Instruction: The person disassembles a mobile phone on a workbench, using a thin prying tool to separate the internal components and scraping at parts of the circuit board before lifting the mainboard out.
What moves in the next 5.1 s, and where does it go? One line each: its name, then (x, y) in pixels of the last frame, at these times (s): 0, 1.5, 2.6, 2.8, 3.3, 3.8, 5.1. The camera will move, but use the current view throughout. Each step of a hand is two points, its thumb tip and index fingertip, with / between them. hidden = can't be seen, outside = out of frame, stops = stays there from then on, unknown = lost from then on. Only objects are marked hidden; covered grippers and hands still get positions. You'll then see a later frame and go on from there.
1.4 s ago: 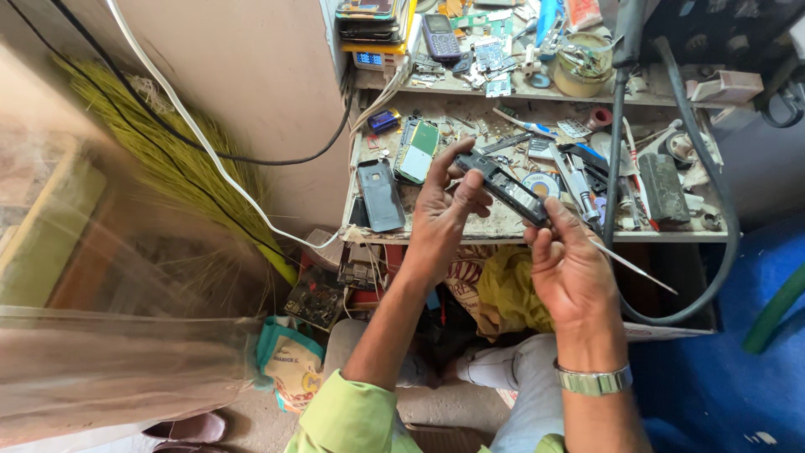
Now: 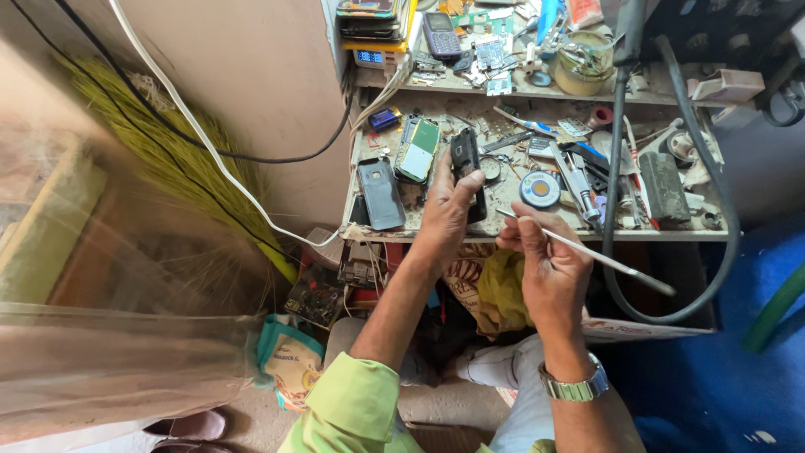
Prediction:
thin metal prying tool: (585, 250) (589, 236) (551, 252) (578, 235) (589, 217) (570, 182) hidden
left hand: (480, 172)/(466, 141) (498, 217)/(440, 140) (507, 222)/(443, 139) (511, 220)/(442, 141) (499, 221)/(443, 140) (494, 221)/(435, 140) (499, 227)/(453, 137)
right hand: (523, 222)/(515, 205) (509, 213)/(512, 207) (503, 212)/(512, 208) (506, 211)/(513, 205) (506, 209)/(507, 202) (593, 132)/(566, 128) (565, 156)/(545, 123)

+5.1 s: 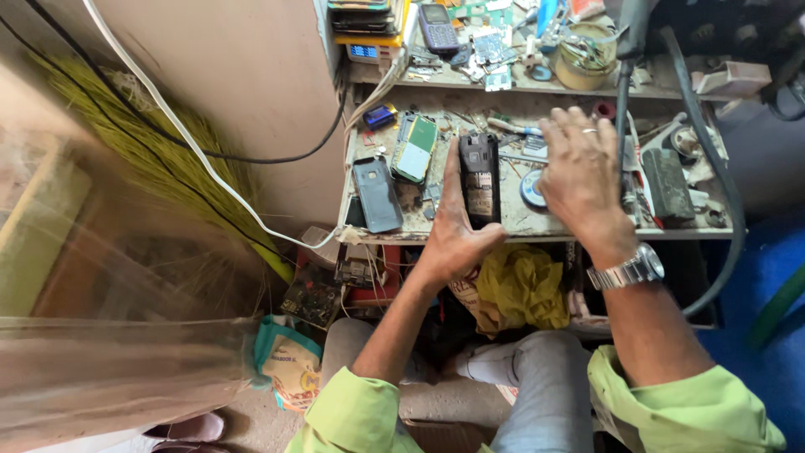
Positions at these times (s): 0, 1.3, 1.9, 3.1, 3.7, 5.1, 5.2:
black mobile phone body: (481, 179) (701, 328) (726, 334) (736, 322) (726, 324) (734, 340) (734, 339)
thin metal prying tool: hidden (771, 297) (800, 303) outside (794, 298) outside outside
left hand: (499, 228)/(450, 135) (583, 127)/(545, 119) (550, 135)/(546, 134) (577, 90)/(559, 97) (657, 58)/(661, 58) (579, 127)/(569, 120) (569, 144)/(547, 156)
right hand: (566, 153)/(545, 119) (712, 324)/(705, 313) (737, 330)/(733, 317) (749, 319)/(740, 311) (735, 319)/(728, 311) (745, 337)/(734, 325) (745, 336)/(734, 323)

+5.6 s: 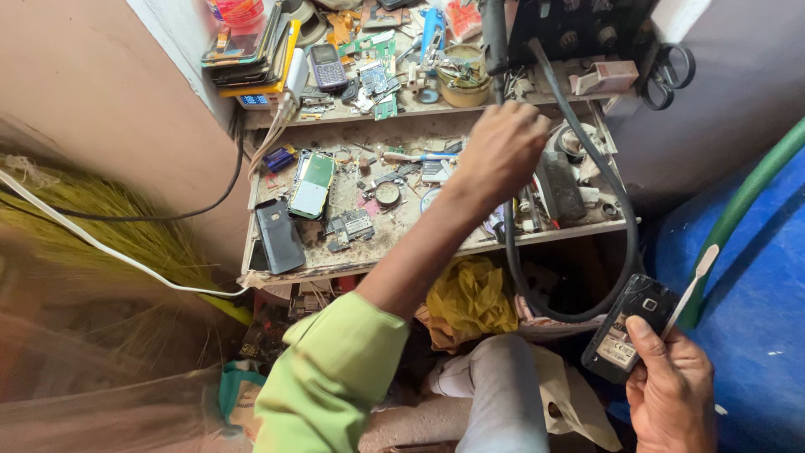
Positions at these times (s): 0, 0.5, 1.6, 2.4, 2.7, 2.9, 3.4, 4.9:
black mobile phone body: (630, 327) (655, 334) (443, 222) (393, 194) (384, 196) (385, 196) (373, 195) (378, 192)
thin metal prying tool: (687, 294) (716, 302) (462, 180) (490, 216) (471, 219) (467, 223) (478, 230) (477, 229)
left hand: (536, 134)/(529, 134) (543, 135)/(531, 120) (459, 262)/(427, 178) (407, 213)/(371, 159) (400, 216)/(360, 160) (401, 221)/(360, 164) (383, 209)/(355, 159) (403, 236)/(352, 159)
right hand: (639, 324)/(631, 314) (663, 330)/(657, 320) (457, 210)/(450, 232) (435, 204)/(441, 199) (411, 210)/(417, 207) (406, 214)/(411, 211) (417, 222)/(423, 218) (417, 225)/(423, 222)

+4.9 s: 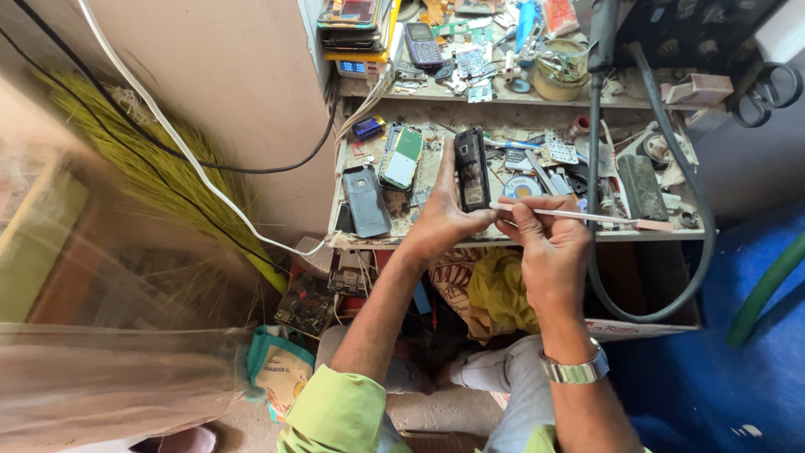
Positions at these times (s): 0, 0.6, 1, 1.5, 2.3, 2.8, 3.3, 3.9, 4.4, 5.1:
thin metal prying tool: (580, 215) (578, 206) (561, 223) (530, 245) (555, 232) (531, 224) (569, 209) (523, 222) (572, 194) (542, 226)
left hand: (493, 215)/(446, 136) (487, 215)/(446, 137) (486, 215)/(443, 142) (498, 209)/(435, 137) (488, 205)/(445, 133) (497, 207)/(433, 138) (494, 211)/(429, 134) (511, 206)/(431, 139) (491, 208)/(432, 136) (490, 197)/(439, 139)
right hand: (517, 204)/(522, 203) (518, 195)/(521, 194) (500, 201)/(506, 201) (493, 206)/(501, 205) (496, 201)/(504, 199) (491, 192)/(498, 189) (506, 183)/(512, 186) (490, 195)/(498, 194) (511, 180)/(517, 179) (491, 191)/(499, 187)

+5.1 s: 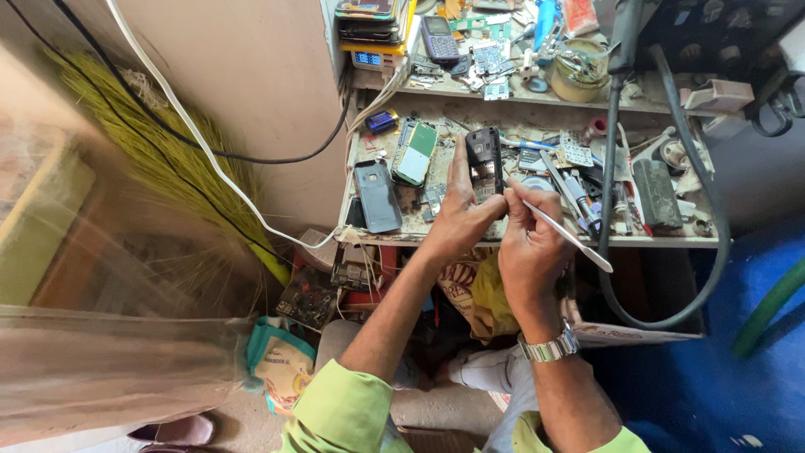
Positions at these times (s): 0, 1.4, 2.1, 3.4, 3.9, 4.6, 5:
thin metal prying tool: (558, 228) (559, 226) (565, 216) (584, 206) (560, 209) (605, 203) (598, 230)
left hand: (504, 196)/(454, 136) (513, 201)/(452, 138) (509, 204)/(452, 135) (515, 200)/(452, 132) (523, 203)/(456, 133) (504, 190)/(454, 128) (499, 183)/(452, 134)
right hand: (507, 190)/(516, 187) (507, 192)/(514, 187) (511, 184)/(519, 188) (519, 182)/(525, 181) (512, 182)/(521, 179) (539, 180)/(541, 176) (527, 205)/(529, 199)

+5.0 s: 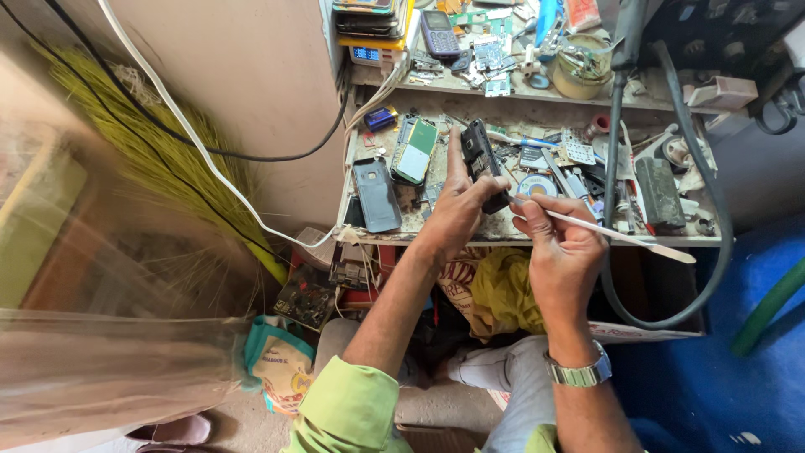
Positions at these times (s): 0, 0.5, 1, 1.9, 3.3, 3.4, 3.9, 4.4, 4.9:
thin metal prying tool: (602, 230) (595, 235) (611, 237) (591, 208) (583, 206) (596, 200) (600, 197) (580, 228) (567, 218)
left hand: (501, 182)/(453, 132) (503, 190)/(453, 125) (504, 195)/(457, 123) (507, 196)/(450, 124) (514, 198)/(448, 128) (517, 199)/(449, 124) (503, 201)/(460, 123) (507, 195)/(458, 123) (513, 195)/(455, 124)
right hand: (529, 205)/(532, 199) (520, 208)/(526, 202) (532, 205)/(538, 199) (517, 187)/(523, 181) (513, 180)/(520, 176) (524, 178)/(529, 175) (527, 177)/(531, 172) (517, 191)/(523, 183) (509, 183)/(516, 175)

